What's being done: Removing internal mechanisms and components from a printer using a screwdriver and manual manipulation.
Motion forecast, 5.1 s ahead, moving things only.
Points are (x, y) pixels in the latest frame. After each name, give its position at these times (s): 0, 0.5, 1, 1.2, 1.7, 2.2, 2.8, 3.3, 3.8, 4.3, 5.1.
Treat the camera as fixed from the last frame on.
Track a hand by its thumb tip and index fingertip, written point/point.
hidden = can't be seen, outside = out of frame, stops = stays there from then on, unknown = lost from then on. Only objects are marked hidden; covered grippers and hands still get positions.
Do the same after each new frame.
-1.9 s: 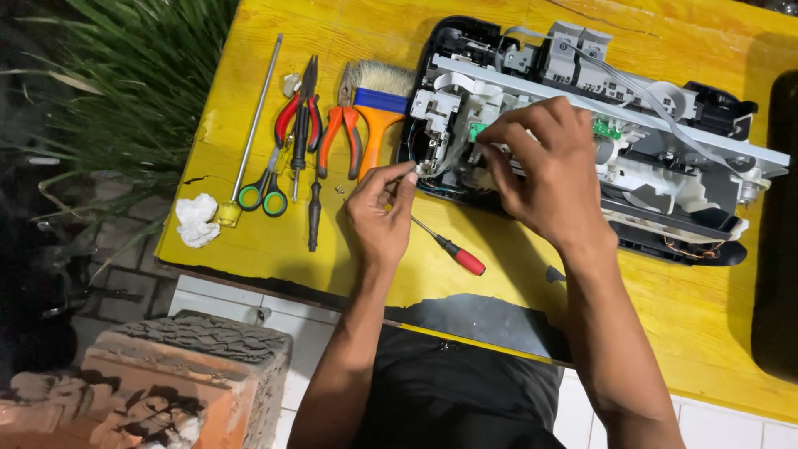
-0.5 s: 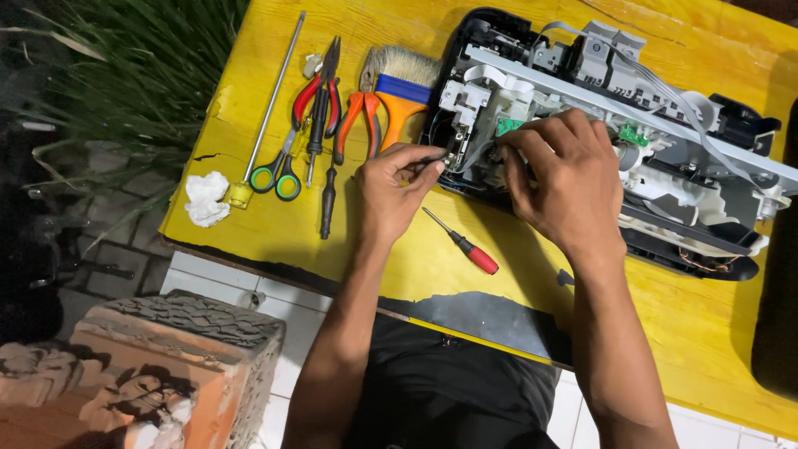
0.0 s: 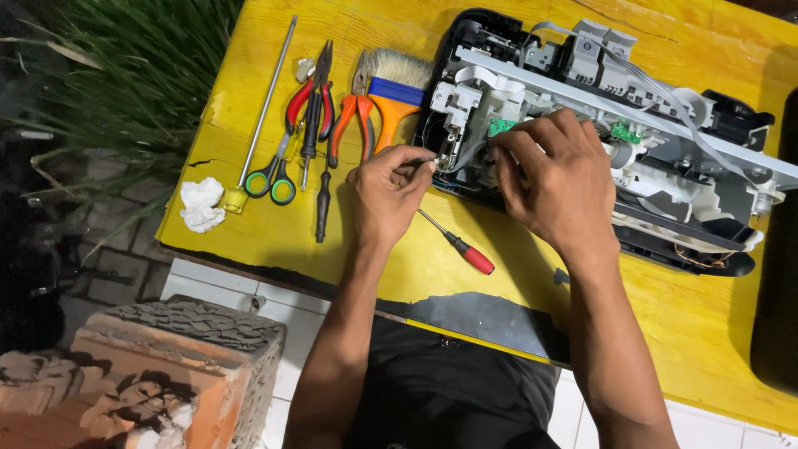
right hand: (501, 144)/(500, 147) (500, 145)/(501, 146) (502, 146)/(502, 148) (502, 143)/(501, 148) (502, 142)/(501, 146) (502, 144)/(502, 148) (495, 149)/(498, 147) (497, 149)/(500, 146) (500, 152)/(501, 150) (493, 159)/(497, 157) (495, 161)/(488, 162)

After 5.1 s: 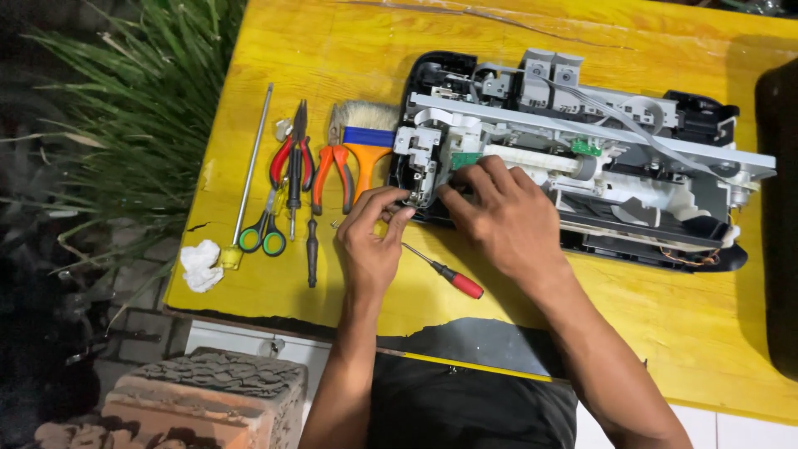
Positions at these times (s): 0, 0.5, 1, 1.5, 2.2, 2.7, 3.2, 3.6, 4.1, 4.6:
right hand: (459, 194)/(452, 196) (439, 205)/(443, 197) (434, 211)/(437, 197) (444, 208)/(437, 197) stops

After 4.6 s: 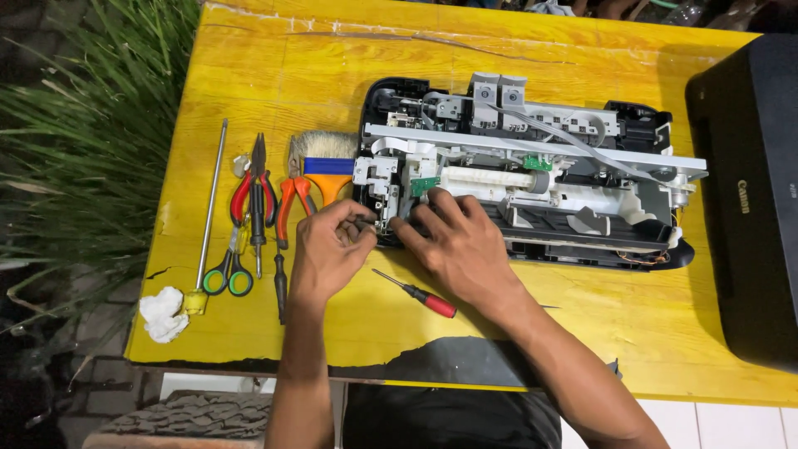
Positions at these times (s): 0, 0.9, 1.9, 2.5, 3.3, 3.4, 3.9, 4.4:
grey ribbon cable with white connector: (399, 212) (401, 209) (400, 211) (401, 211) (399, 212) (399, 213) (393, 236) (395, 239)
left hand: (370, 234)/(373, 223) (367, 232)/(365, 230) (365, 231)/(362, 230) (363, 233)/(360, 229) (364, 241)/(368, 222) (366, 242)/(368, 226) (364, 247)/(363, 233) (379, 251)/(385, 247)

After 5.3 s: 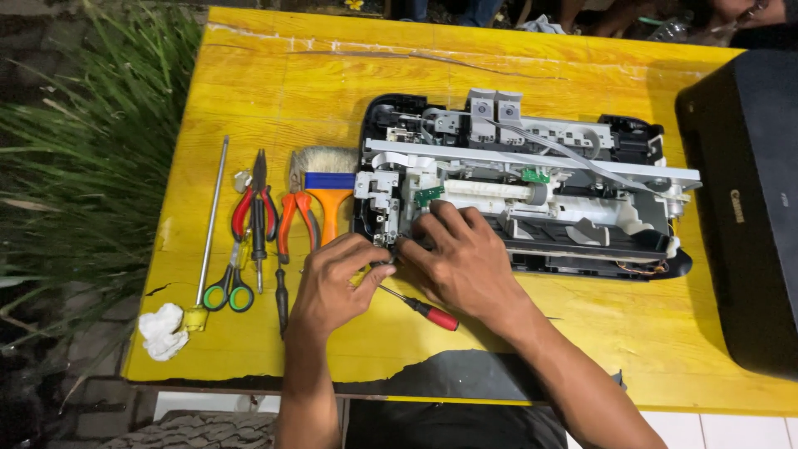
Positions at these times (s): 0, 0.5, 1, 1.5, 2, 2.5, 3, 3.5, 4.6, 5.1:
left hand: (392, 265)/(391, 262) (396, 267)/(398, 269) (389, 268)/(387, 270) (373, 272)/(382, 257) (387, 270)/(390, 262) (388, 269)/(387, 261) (377, 272)/(381, 257) (358, 243)/(357, 253) unknown
right hand: (401, 259)/(415, 253) (407, 257)/(420, 262) (410, 248)/(416, 249) (413, 243)/(412, 248) (450, 240)/(423, 221) (449, 227)/(430, 210) (449, 230)/(424, 211) (446, 232)/(421, 220) (422, 229)/(415, 225) (425, 229)/(413, 224)

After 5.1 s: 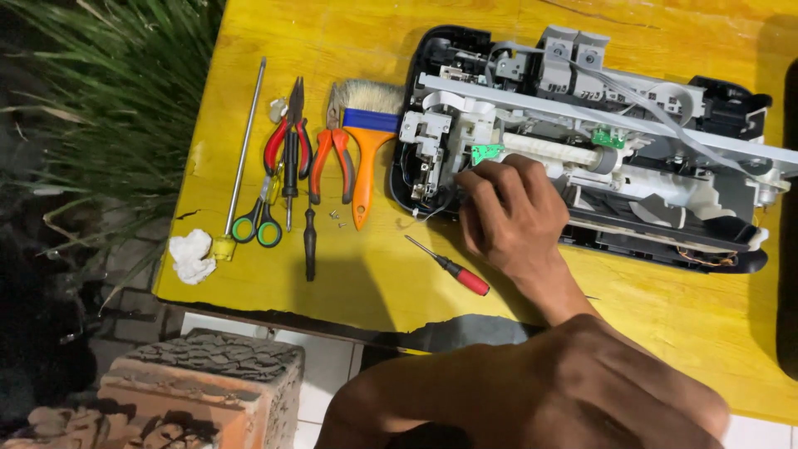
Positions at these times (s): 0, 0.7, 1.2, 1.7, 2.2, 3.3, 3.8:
grey ribbon cable with white connector: (444, 205) (446, 208) (451, 207) (446, 194) stops
left hand: outside (676, 423)/(671, 421) (587, 345)/(597, 339) (413, 203)/(416, 175) (424, 209)/(422, 177) (421, 216)/(429, 186) (413, 217)/(425, 194)
right hand: (477, 184)/(465, 177) (472, 182)/(467, 180) (486, 190)/(471, 183) (474, 200)/(454, 185) (449, 240)/(435, 222) (455, 234)/(436, 206) (457, 236)/(447, 224)

